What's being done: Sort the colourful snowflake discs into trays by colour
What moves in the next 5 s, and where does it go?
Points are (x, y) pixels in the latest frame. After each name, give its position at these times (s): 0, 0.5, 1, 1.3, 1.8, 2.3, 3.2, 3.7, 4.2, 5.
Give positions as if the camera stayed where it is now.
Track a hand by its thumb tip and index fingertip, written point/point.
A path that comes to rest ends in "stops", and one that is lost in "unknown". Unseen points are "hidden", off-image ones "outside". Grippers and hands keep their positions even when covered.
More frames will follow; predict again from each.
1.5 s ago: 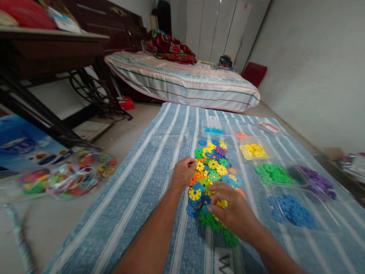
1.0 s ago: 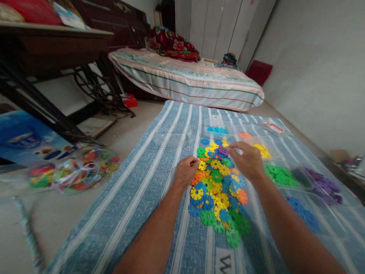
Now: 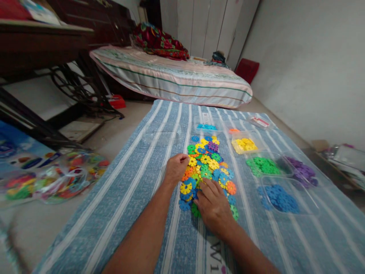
blue snowflake disc: (197, 196) (277, 199) hidden hidden hidden hidden hidden hidden hidden hidden
blue snowflake disc: (214, 207) (214, 207) (214, 207) (215, 206) (223, 193) hidden hidden hidden hidden hidden
right hand: (197, 200)/(195, 196) (263, 187)/(261, 186) (216, 208)/(217, 202) (214, 208)/(214, 204) (215, 191)/(216, 196) (206, 138)/(205, 141) (200, 200)/(196, 200) (200, 199)/(198, 198) (227, 190)/(221, 188) (254, 142)/(252, 141)

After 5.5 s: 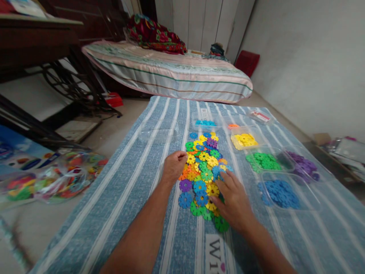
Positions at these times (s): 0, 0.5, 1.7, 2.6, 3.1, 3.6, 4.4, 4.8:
purple snowflake disc: (185, 186) (185, 186) (185, 186) (185, 186) (183, 186) (225, 180) (302, 170) hidden
right hand: (213, 195)/(214, 184) (219, 190)/(219, 194) (207, 200)/(202, 198) (199, 200)/(196, 199) (182, 191)/(184, 179) (185, 186)/(182, 183) (292, 161)/(291, 164) (220, 204)/(217, 195)

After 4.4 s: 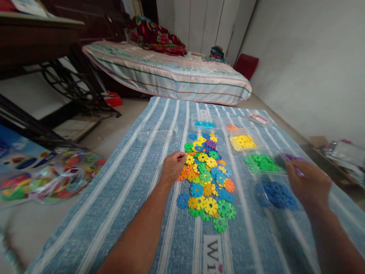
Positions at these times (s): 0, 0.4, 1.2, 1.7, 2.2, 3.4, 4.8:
yellow snowflake disc: (211, 205) (211, 205) (225, 186) hidden hidden hidden hidden
right hand: (289, 162)/(288, 165) (218, 204)/(215, 196) (230, 182)/(230, 184) (219, 184)/(216, 183) (193, 203)/(200, 197) (249, 142)/(250, 144) (213, 191)/(211, 194)

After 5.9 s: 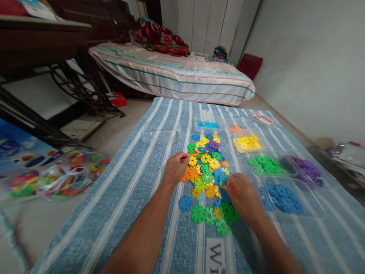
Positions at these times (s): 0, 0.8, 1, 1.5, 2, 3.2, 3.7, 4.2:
green snowflake disc: (224, 227) (224, 227) (224, 227) (224, 227) (224, 227) (224, 234) (277, 170) hidden
right hand: (226, 185)/(225, 179) (226, 192)/(226, 180) (231, 194)/(231, 185) (232, 214)/(232, 201) (227, 219)/(227, 216) (226, 233)/(224, 230) (273, 177)/(276, 176) (212, 222)/(211, 213)

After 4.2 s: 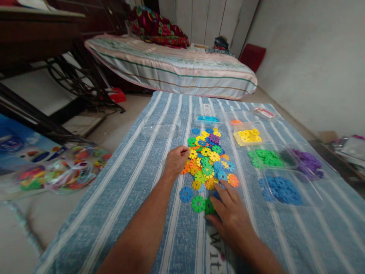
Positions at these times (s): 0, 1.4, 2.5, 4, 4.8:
right hand: (211, 211)/(210, 203) (195, 208)/(196, 200) (217, 205)/(216, 201) (229, 198)/(229, 192) (232, 200)/(230, 190)

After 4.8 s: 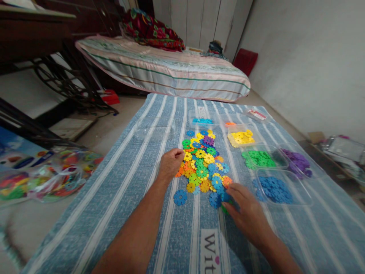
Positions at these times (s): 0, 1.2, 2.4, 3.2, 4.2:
small light blue snowflake disc: hidden (222, 195) (209, 114) hidden hidden
left hand: (183, 154)/(184, 154) (190, 157)/(188, 149) (192, 161)/(192, 155) (192, 161)/(193, 157) (200, 153)/(195, 146)
right hand: (227, 202)/(225, 193) (224, 201)/(223, 193) (211, 118)/(213, 110) (216, 168)/(213, 162) (217, 164)/(212, 163)

